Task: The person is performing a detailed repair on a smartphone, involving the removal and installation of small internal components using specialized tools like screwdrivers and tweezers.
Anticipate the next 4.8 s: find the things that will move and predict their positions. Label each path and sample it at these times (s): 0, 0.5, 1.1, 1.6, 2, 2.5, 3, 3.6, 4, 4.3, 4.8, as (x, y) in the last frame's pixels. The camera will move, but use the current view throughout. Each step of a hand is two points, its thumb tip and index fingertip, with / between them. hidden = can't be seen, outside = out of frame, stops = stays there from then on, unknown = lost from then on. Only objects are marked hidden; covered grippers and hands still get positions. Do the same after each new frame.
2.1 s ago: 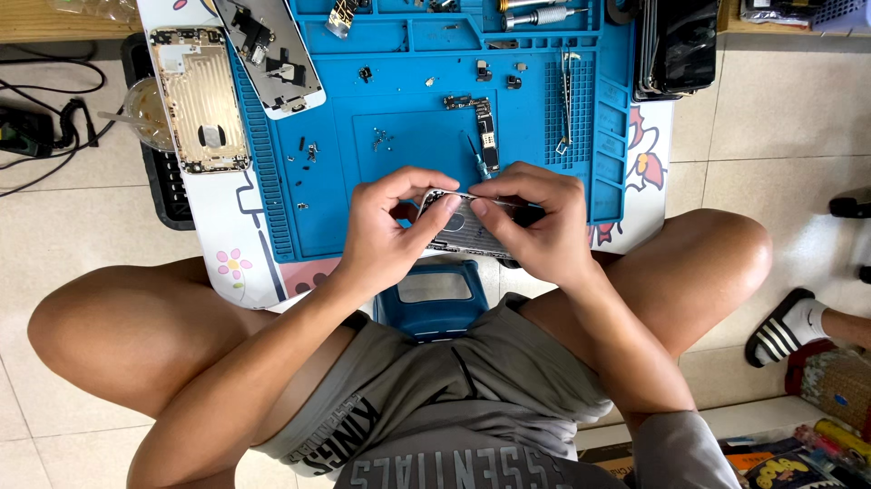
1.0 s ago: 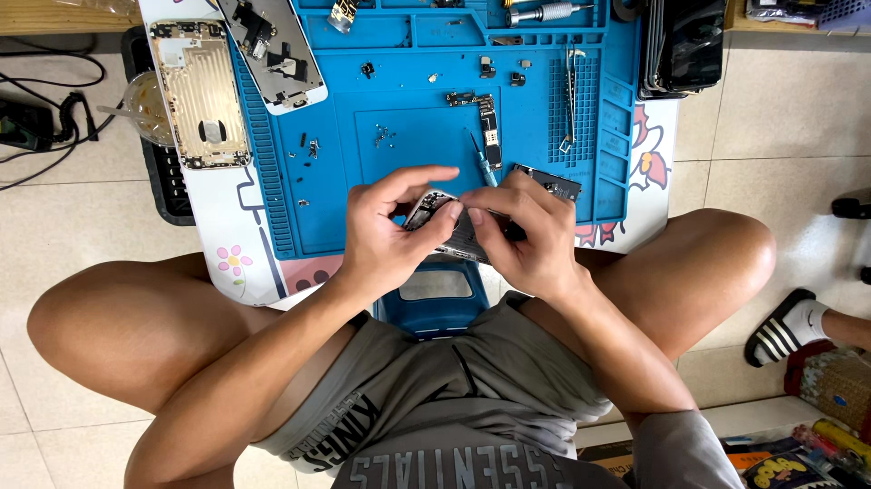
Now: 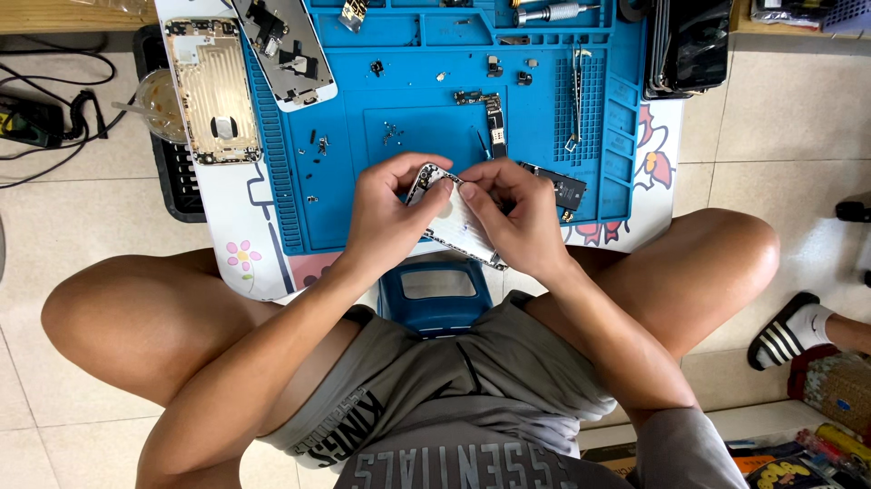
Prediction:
silver phone rear housing: (465, 220) (475, 233) (434, 221) (429, 222) (423, 228) stops
light blue precision screwdriver: (486, 152) (486, 152) (493, 167) (521, 162) (503, 179) (490, 184) (464, 224) (491, 225) (509, 240) (505, 242) (501, 236)
left hand: (446, 187)/(453, 168) (456, 197)/(462, 185) (400, 186)/(420, 174) (416, 203)/(419, 195) (391, 209)/(395, 211) (384, 201)/(387, 185) (435, 218)/(445, 188) (431, 214)/(432, 205) (442, 238)/(438, 230) (446, 236)/(442, 229) (446, 231)/(445, 229)
right hand: (466, 187)/(459, 180) (466, 201)/(465, 188) (489, 188)/(509, 187) (515, 169)/(526, 167) (503, 181)/(513, 178) (495, 189)/(503, 184) (470, 222)/(474, 214) (482, 226)/(488, 210) (503, 244)/(507, 219) stops

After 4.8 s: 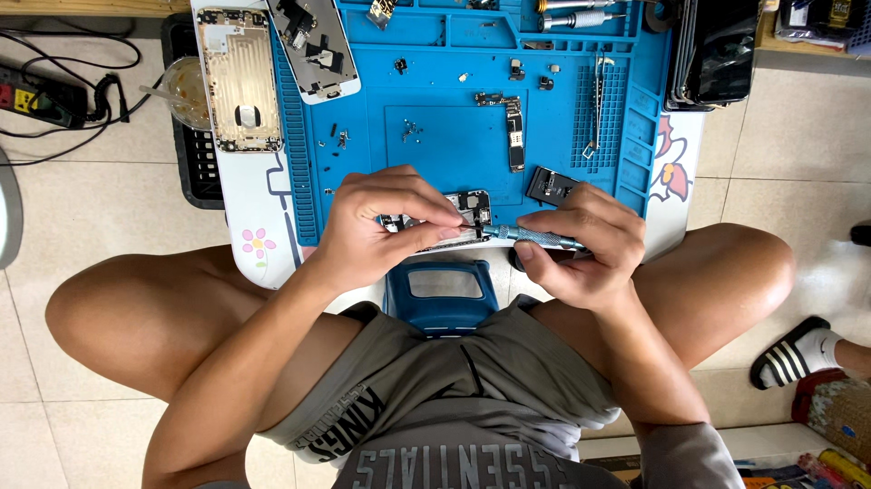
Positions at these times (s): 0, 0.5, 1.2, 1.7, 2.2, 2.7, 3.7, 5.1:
light blue precision screwdriver: (525, 235) (533, 231) (552, 211) (542, 216) (501, 185) (488, 186) (470, 187) (497, 156)
left hand: (462, 230)/(462, 228) (462, 224)/(468, 221) (396, 200)/(399, 191) (406, 205)/(406, 209) (401, 205)/(402, 207) (399, 209)/(398, 216) (397, 207)/(399, 211) (395, 191)/(412, 183)
right hand: (513, 242)/(519, 221) (518, 228)/(519, 224) (546, 208)/(545, 205) (531, 215)/(533, 209) (503, 181)/(496, 180) (491, 182)/(484, 181) (436, 257)/(445, 192) (466, 238)/(473, 185)

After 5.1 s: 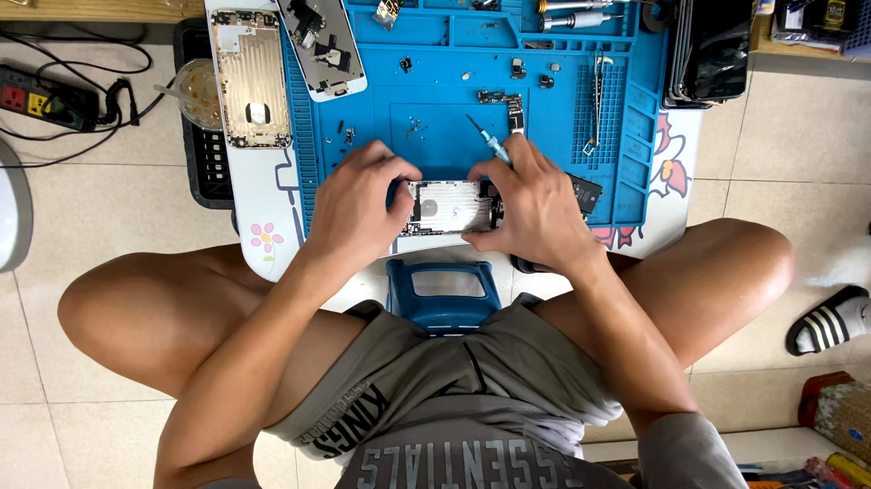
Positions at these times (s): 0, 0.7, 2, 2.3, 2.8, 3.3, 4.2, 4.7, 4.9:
silver phone rear housing: (448, 208) (478, 208) (452, 154) (471, 160) (471, 160) (473, 160) (478, 149) (484, 136) (484, 134)
light blue precision screwdriver: (499, 151) (547, 156) (497, 199) (488, 210) (483, 197) (483, 196) (485, 181) (485, 191) (486, 190)
left hand: (401, 184)/(416, 176) (450, 186)/(459, 168) (398, 147)/(410, 132) (422, 160)/(435, 144) (426, 164)/(436, 149) (427, 163)/(440, 148) (427, 164)/(436, 152) (426, 172)/(430, 156) (427, 174)/(430, 157)
right hand: (470, 232)/(476, 179) (499, 232)/(512, 179) (504, 208)/(496, 189) (485, 225)/(487, 203) (481, 210)/(490, 195) (480, 207)/(488, 196) (492, 188)/(488, 169) (504, 207)/(502, 198) (515, 204)/(501, 190)

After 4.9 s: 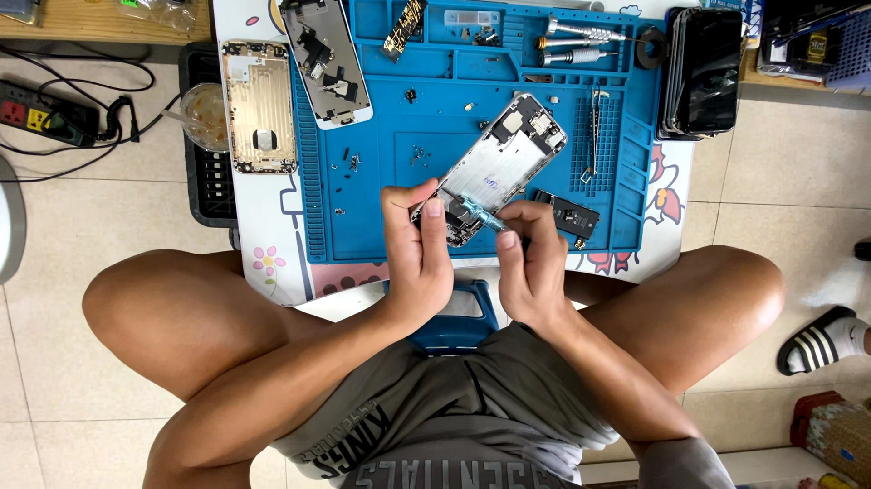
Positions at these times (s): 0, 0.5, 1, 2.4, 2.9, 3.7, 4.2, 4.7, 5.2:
silver phone rear housing: (489, 168) (491, 168) (493, 167) (495, 176) (497, 172) (502, 168) (501, 191) (505, 206) (503, 200)
light blue precision screwdriver: (487, 217) (490, 217) (490, 216) (496, 216) (497, 214) (502, 204) (620, 159) (593, 168) (585, 169)
left hand: (432, 204)/(435, 188) (438, 204)/(441, 191) (439, 205)/(442, 191) (446, 206)/(447, 193) (449, 208)/(449, 194) (449, 195)/(454, 178) (443, 177)/(462, 159) (458, 194)/(471, 161) (446, 194)/(465, 164)
right hand: (516, 233)/(502, 217) (498, 228)/(500, 225) (496, 226)/(499, 228) (502, 217)/(500, 231) (501, 213)/(502, 234) (524, 200)/(498, 227) (607, 185)/(587, 157) (571, 199)/(558, 167) (565, 197)/(554, 176)

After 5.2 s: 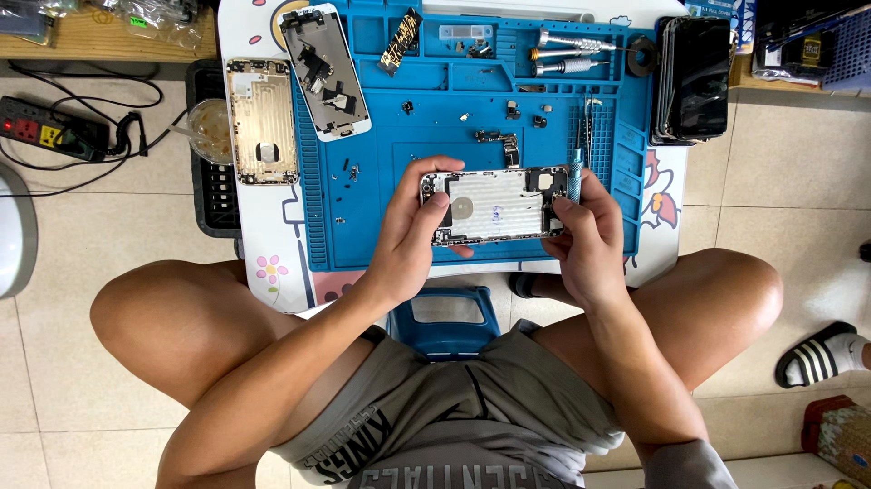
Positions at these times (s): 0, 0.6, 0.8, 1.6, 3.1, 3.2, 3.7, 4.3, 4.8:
silver phone rear housing: (495, 205) (485, 199) (490, 205) (490, 215) (439, 146) (455, 163) (482, 192) (485, 196) (486, 199)
light blue precision screwdriver: (576, 174) (566, 184) (578, 191) (578, 190) (563, 184) (562, 199) (535, 214) stops
left hand: (439, 200)/(458, 171) (441, 191)/(446, 173) (456, 203)/(460, 192) (455, 201)/(457, 194) (417, 162)/(429, 158) (451, 178)/(452, 166) (479, 200)/(481, 190) (473, 196)/(481, 194) (475, 200)/(483, 200)
right hand: (557, 201)/(546, 182) (550, 199)/(539, 184) (555, 198)/(547, 182) (557, 200)/(545, 194) (553, 182)/(550, 171) (544, 198)/(542, 183) (522, 214)/(521, 198) (526, 216)/(523, 200) (528, 218)/(526, 204)

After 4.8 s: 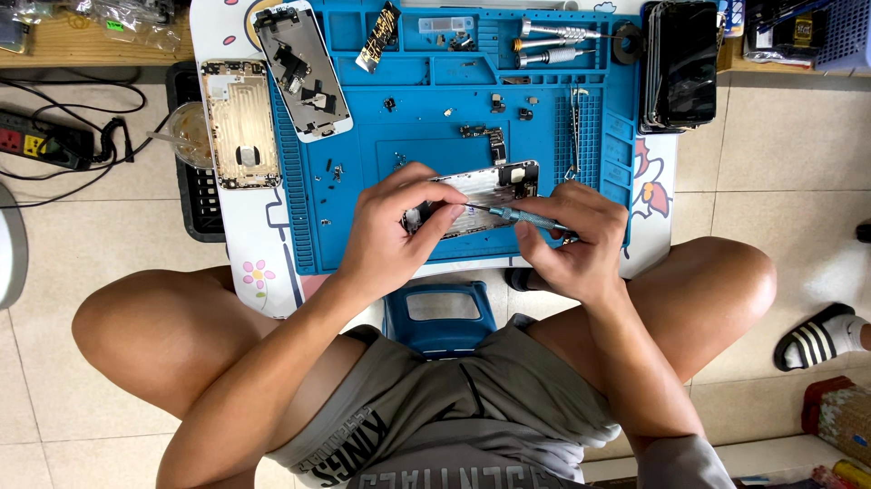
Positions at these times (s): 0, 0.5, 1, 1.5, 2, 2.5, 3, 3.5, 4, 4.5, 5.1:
silver phone rear housing: (470, 200) (463, 210) (464, 204) (463, 195) (474, 156) (480, 160) stops
light blue precision screwdriver: (524, 217) (531, 221) (528, 220) (539, 211) (509, 197) (486, 213) (481, 214) (481, 216) (483, 216) (502, 218) (500, 224)
left hand: (459, 200)/(467, 201) (459, 208)/(465, 213) (458, 206)/(466, 206) (446, 197)/(463, 179) (432, 185)/(427, 136) (448, 201)/(435, 160) (447, 202)/(431, 164) (448, 205)/(432, 164) (445, 202)/(430, 165) (431, 195)/(427, 163) (428, 196)/(429, 167)
right hand: (514, 217)/(512, 203) (520, 222)/(528, 208) (510, 228)/(521, 206) (532, 218)/(541, 201) (509, 201)/(510, 188) (489, 220)/(488, 202) (483, 224)/(483, 208) (483, 224)/(482, 208) (484, 224)/(485, 211) (499, 223)/(504, 207) (498, 232)/(504, 218)

